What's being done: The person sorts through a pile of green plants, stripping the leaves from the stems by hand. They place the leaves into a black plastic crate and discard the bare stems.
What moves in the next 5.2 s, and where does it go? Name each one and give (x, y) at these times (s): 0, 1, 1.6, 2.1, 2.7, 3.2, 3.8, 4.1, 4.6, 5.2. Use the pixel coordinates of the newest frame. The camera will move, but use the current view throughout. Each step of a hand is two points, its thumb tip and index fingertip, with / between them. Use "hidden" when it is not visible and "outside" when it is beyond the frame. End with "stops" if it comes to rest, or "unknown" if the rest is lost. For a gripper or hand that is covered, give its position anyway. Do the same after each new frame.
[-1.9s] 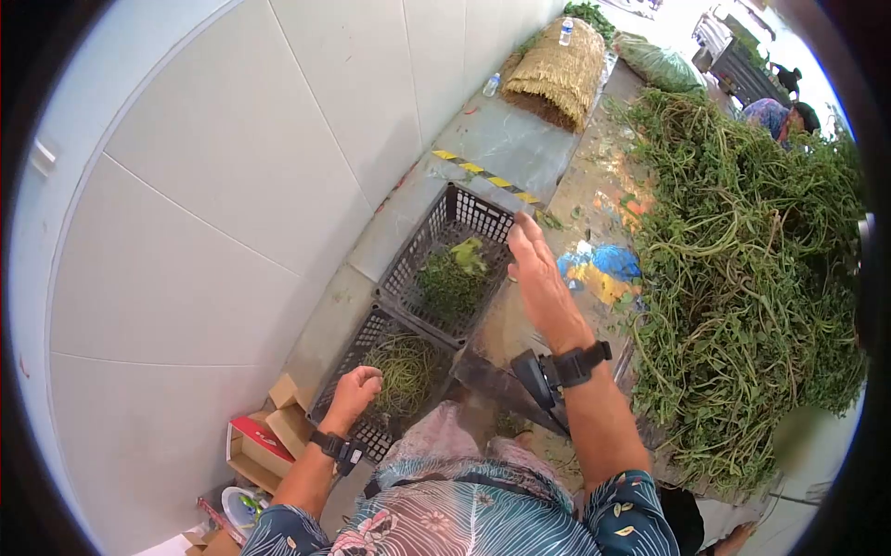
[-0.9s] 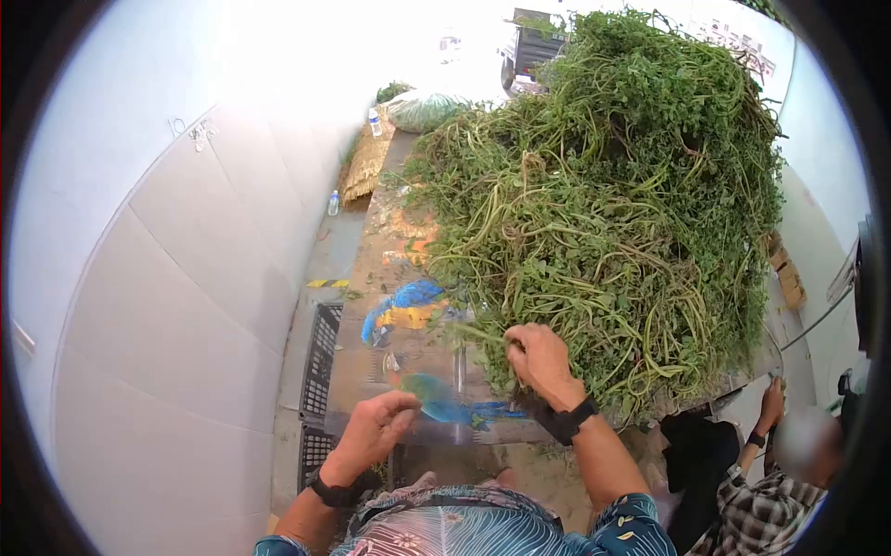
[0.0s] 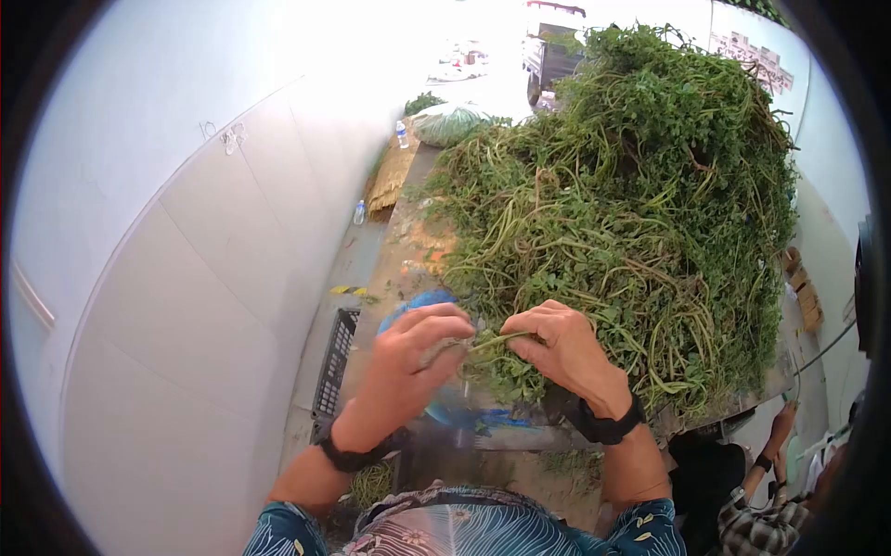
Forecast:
long curved green stem: (487, 342) (505, 351) (488, 369) (494, 374) (463, 346) (463, 347) (466, 355) (420, 336) (443, 338) (409, 326)
left hand: (463, 342)/(467, 328) (487, 380)/(488, 375) (475, 385)/(474, 373) (477, 383)/(476, 374) (456, 354)/(459, 353) (455, 360)/(467, 355) (453, 359)/(467, 364) (415, 333)/(426, 331) (442, 348)/(453, 347) (405, 332)/(416, 327)
right hand: (514, 341)/(511, 327) (496, 372)/(498, 364) (483, 393)/(485, 387) (484, 393)/(482, 389) (473, 407)/(465, 393) (467, 413)/(463, 409) (477, 424)/(464, 427) (510, 407)/(501, 405) (475, 388)/(466, 397) (488, 420)/(480, 414)

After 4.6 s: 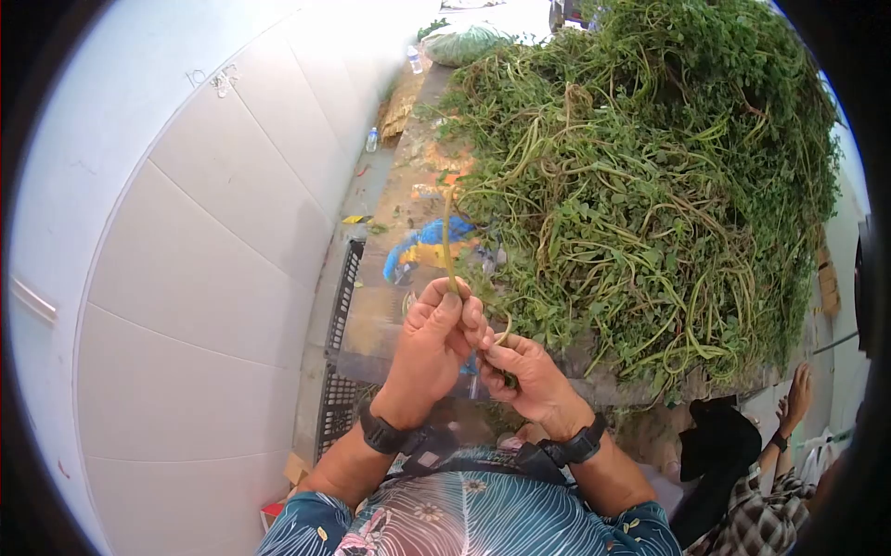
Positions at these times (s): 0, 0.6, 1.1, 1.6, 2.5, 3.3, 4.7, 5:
long curved green stem: (452, 278) (408, 264) (448, 294) (452, 312) (472, 327) (471, 325) (441, 302) (435, 304)
handful of green leaves: (510, 379) (509, 372) (509, 367) hidden hidden hidden (545, 346) (527, 365)
left hand: (450, 293)/(464, 291) (403, 272)/(418, 265) (471, 308)/(485, 303) (474, 327)/(475, 326) (490, 353)/(496, 341) (485, 351)/(491, 341) (464, 327)/(467, 321) (460, 321)/(463, 315)
right hand: (491, 341)/(481, 351) (506, 376)/(497, 370) (487, 369)/(482, 356) (500, 356)/(493, 340) (499, 364)/(492, 356) (507, 356)/(496, 356) (540, 327)/(531, 321) (521, 334)/(504, 342)

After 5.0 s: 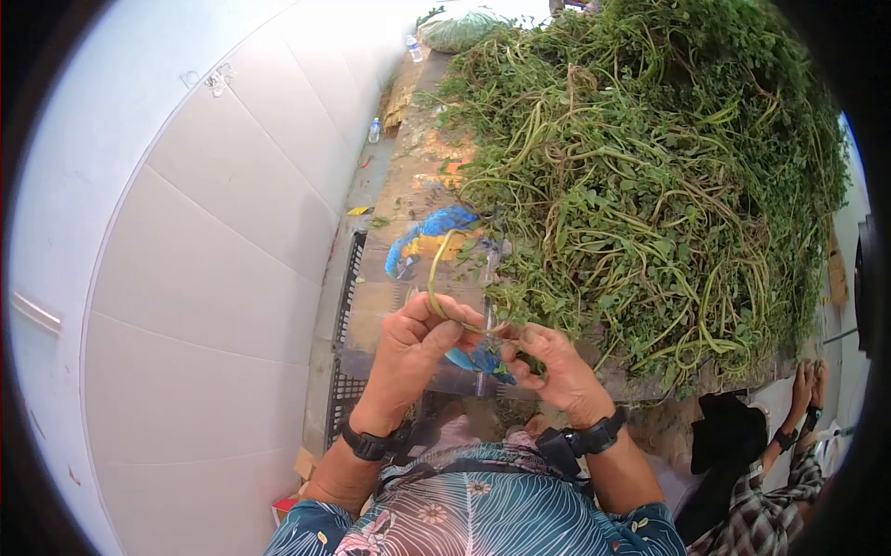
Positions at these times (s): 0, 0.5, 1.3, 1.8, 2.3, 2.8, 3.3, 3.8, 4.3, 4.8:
long curved green stem: (434, 302) (451, 330) (449, 333) (456, 342) (474, 344) (471, 342) (440, 321) (454, 327) (438, 315) (444, 315)
handful of green leaves: (533, 364) (525, 357) (545, 342) (558, 333) (523, 358) (529, 364) (534, 370) (531, 367) (529, 363) (539, 352)
left hand: (460, 321)/(463, 314) (477, 347)/(472, 340) (482, 349)/(476, 344) (479, 354)/(469, 350) (488, 357)/(480, 352) (487, 357)/(481, 348) (463, 334)/(457, 327) (474, 348)/(469, 336) (457, 332)/(452, 329) (463, 332)/(457, 325)
right hand: (526, 332)/(508, 340) (508, 327)/(505, 321) (504, 360)/(499, 349) (561, 325)/(547, 310) (506, 370)/(499, 360) (514, 349)/(505, 346) (531, 374)/(517, 350) (517, 361)/(511, 357) (533, 369)/(515, 339) (514, 355)/(508, 351)

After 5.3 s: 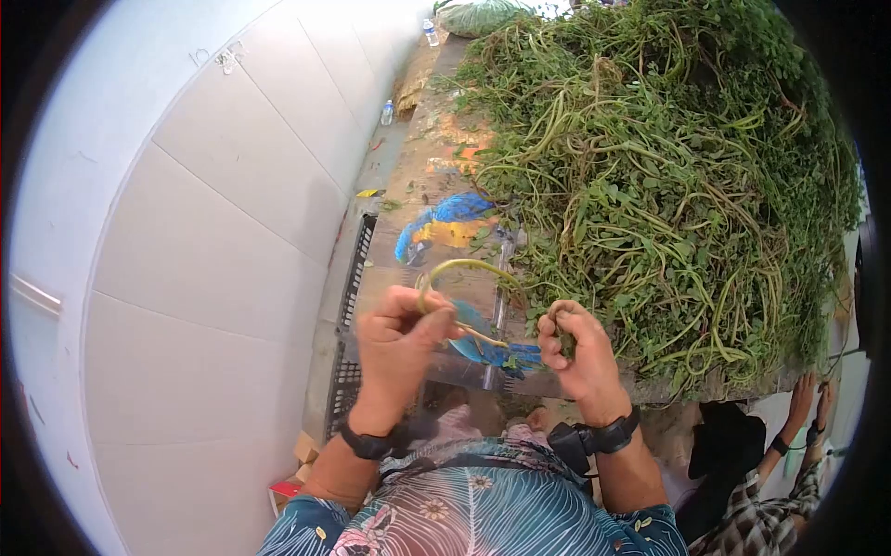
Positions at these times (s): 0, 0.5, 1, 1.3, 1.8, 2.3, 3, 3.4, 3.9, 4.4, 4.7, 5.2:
long curved green stem: (423, 289) (237, 339) hidden hidden hidden hidden hidden hidden hidden hidden hidden hidden
handful of green leaves: (564, 339) (585, 323) hidden hidden hidden (557, 363) (557, 356) hidden hidden hidden hidden (536, 354)
short thin green stem: hidden hidden hidden hidden (474, 332) (498, 359) (495, 353) hidden hidden hidden hidden hidden
small leafy sprig: hidden hidden hidden hidden hidden hidden hidden hidden hidden (504, 324) (481, 327) (509, 346)
left hand: (445, 311)/(440, 309) (259, 354)/(256, 361) (338, 396)/(334, 385) (344, 366)/(345, 360) (464, 338)/(474, 322) (484, 347)/(491, 347) (469, 339)/(488, 335) (369, 393)/(381, 396) (381, 393)/(389, 382) (473, 366)/(479, 360) (480, 338)/(485, 337) (497, 355)/(503, 362)
right hand: (560, 319)/(551, 310) (587, 293)/(577, 290) (567, 293)/(568, 283) (568, 278)/(568, 281) (508, 353)/(502, 353) (554, 345)/(545, 343) (555, 329)/(545, 320) (522, 313)/(518, 305) (519, 326)/(526, 314) (511, 326)/(515, 316) (488, 350)/(492, 340) (510, 363)/(514, 320)

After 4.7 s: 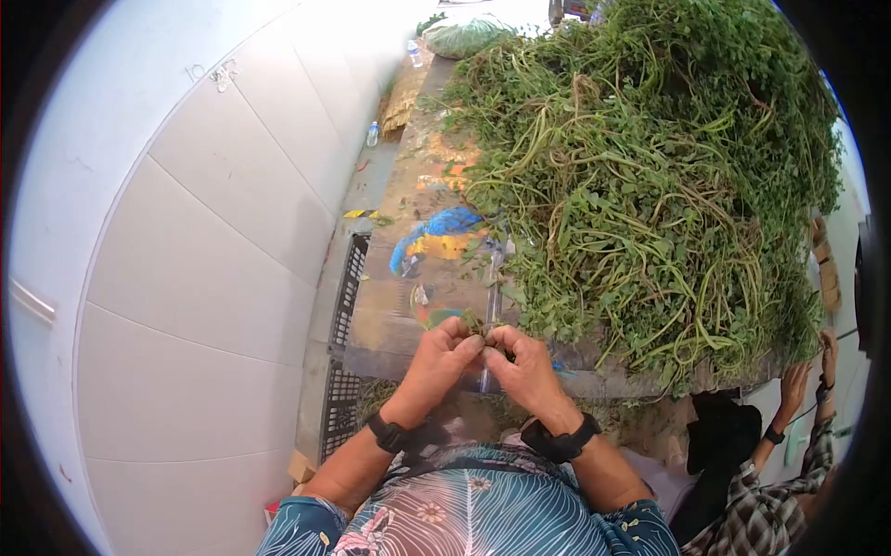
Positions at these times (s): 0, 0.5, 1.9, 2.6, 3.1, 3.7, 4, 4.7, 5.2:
handful of green leaves: hidden (531, 348) hidden (522, 348) (537, 353) (553, 359) (551, 354) (546, 343) (512, 337)
small leafy sprig: (477, 328) (505, 342) (497, 341) (500, 356) (502, 353) (489, 345) (486, 347) (456, 361) hidden
left hand: (477, 339)/(482, 338) (495, 351)/(501, 359) (495, 352)/(494, 377) (490, 370)/(485, 390) (492, 366)/(484, 385) (474, 356)/(472, 378) (477, 356)/(476, 378) (447, 369)/(445, 389) (357, 425)/(356, 432)
right hand: (485, 350)/(488, 341) (508, 357)/(508, 318) (510, 348)/(503, 337) (506, 359)/(505, 350) (522, 339)/(521, 331) (538, 339)/(525, 331) (505, 363)/(494, 359) (543, 318)/(531, 313) (524, 299)/(501, 308)

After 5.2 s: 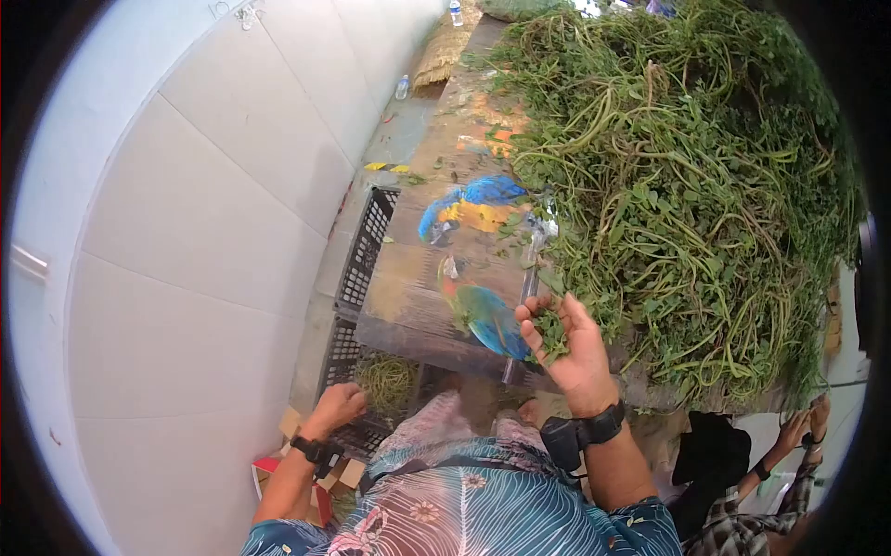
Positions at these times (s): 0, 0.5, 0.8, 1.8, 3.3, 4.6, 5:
handful of green leaves: (551, 334) (458, 293) (355, 207) hidden hidden hidden hidden
thin branching leafy stem: hidden hidden hidden hidden (519, 275) (522, 291) (541, 314)
left hand: (361, 398)/(359, 405) (348, 403)/(352, 397) (336, 410)/(340, 406) (470, 371)/(476, 365) (455, 262)/(459, 260) (511, 323)/(523, 330) (529, 352)/(529, 358)
right hand: (570, 294)/(544, 299) (463, 267)/(449, 264) (361, 180)/(359, 180) (582, 311)/(592, 288) (591, 275)/(588, 252) (551, 320)/(531, 316) (547, 324)/(538, 322)

